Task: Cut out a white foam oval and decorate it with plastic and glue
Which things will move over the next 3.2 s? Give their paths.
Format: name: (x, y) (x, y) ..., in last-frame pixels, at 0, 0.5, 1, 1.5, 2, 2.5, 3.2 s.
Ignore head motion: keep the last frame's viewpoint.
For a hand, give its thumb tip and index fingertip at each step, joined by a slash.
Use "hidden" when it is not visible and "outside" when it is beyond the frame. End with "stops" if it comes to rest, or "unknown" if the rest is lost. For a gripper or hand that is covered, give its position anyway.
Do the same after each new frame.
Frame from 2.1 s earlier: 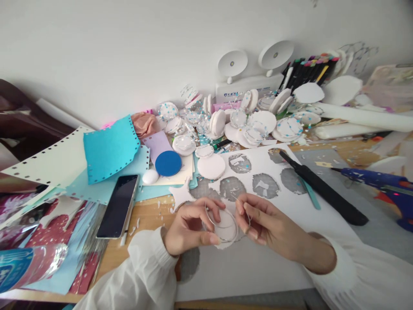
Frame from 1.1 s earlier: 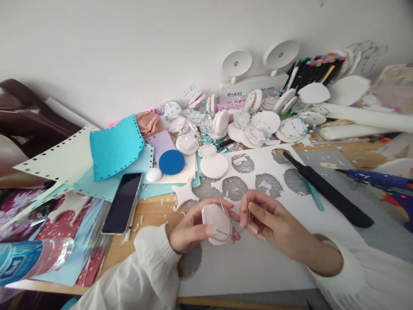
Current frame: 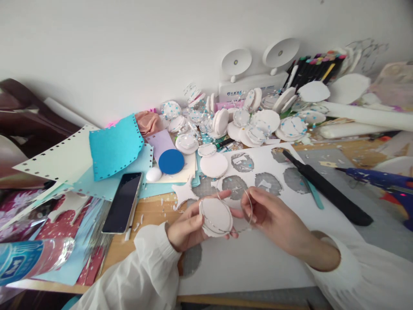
white foam oval wrapped with a clear plastic strip: (216, 217) (219, 222) (222, 205) (219, 209) (223, 214) (224, 222) (218, 216)
left hand: (203, 218)/(231, 194) (202, 195)/(241, 203) (228, 248)/(218, 186) (225, 246)/(217, 190) (225, 248)/(220, 194) (230, 257)/(228, 203) (235, 252)/(225, 199)
right hand: (249, 190)/(246, 206) (232, 217)/(238, 228) (236, 205)/(243, 215) (232, 214)/(241, 220) (249, 218)/(253, 231) (237, 212)/(242, 225) (240, 231)/(247, 206)

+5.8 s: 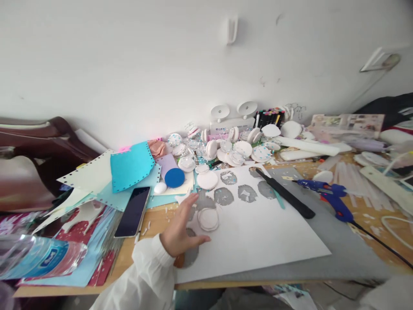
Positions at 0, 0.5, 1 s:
long black knife: (286, 195) (282, 193) (295, 199)

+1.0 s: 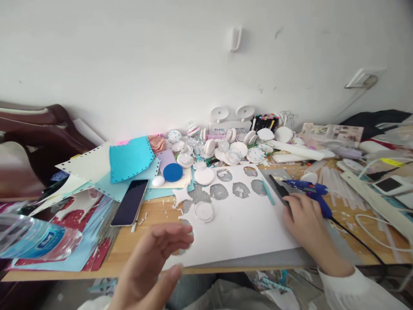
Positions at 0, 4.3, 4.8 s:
white foam sheet with oval holes: (234, 214) hidden (115, 121)
teal tweezers: (268, 193) (322, 221) (294, 203)
right hand: (286, 208)/(280, 201) (341, 200)/(327, 189) unknown

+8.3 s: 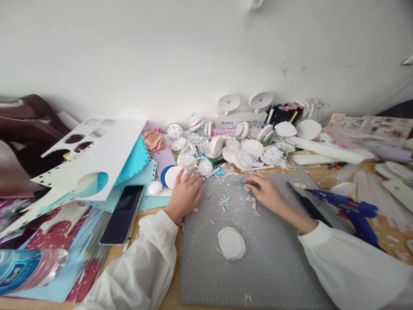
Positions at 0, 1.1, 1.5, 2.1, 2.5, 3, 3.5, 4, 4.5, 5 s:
teal tweezers: (244, 183) (246, 186) (252, 189) (256, 193) (252, 200) (254, 194) (249, 196) (249, 197) (267, 190) (257, 192)
left hand: (202, 188)/(206, 179) (217, 194)/(215, 198) (226, 200)/(229, 200) (221, 190)/(217, 190) (240, 194)/(234, 194) (225, 186)/(220, 185) (239, 200)/(237, 196) (237, 202)/(233, 204) (216, 194)/(223, 193) (224, 190)/(231, 190)
right hand: (246, 186)/(242, 186) (248, 191)/(248, 189) (252, 191)/(252, 189) (249, 195)/(249, 194) (241, 205)/(237, 207) (246, 196)/(240, 203) (241, 203)/(242, 208) (241, 204)/(242, 210) (258, 194)/(254, 200) (249, 195)/(241, 204)

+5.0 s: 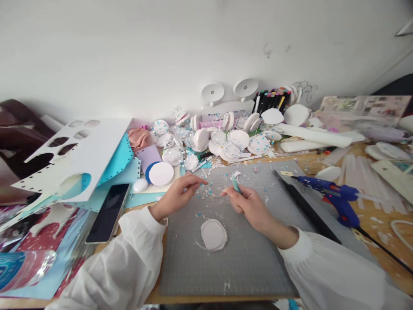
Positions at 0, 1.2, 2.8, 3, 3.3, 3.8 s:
teal tweezers: (236, 184) (231, 188) (215, 240) (209, 251) (205, 265) (254, 249)
left hand: (201, 184)/(210, 183) (211, 196)/(211, 192) unknown
right hand: (227, 188)/(221, 197) (220, 191)/(219, 193) (219, 252)/(221, 254) (212, 263)/(212, 266) (207, 279)/(207, 282) (236, 248)/(233, 247)

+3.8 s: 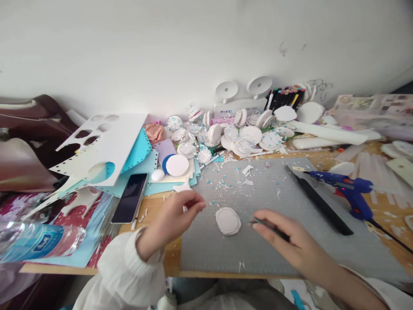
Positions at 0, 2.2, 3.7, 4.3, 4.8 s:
teal tweezers: (271, 227) (256, 180) (281, 181) (255, 207) (257, 177)
jagged white foam scrap: (248, 170) (248, 170) (271, 196) (232, 220) (170, 225)
right hand: (255, 226)/(249, 227) (250, 182)/(250, 181) (270, 189)/(274, 200) (248, 206)/(250, 216) (250, 181)/(256, 183)

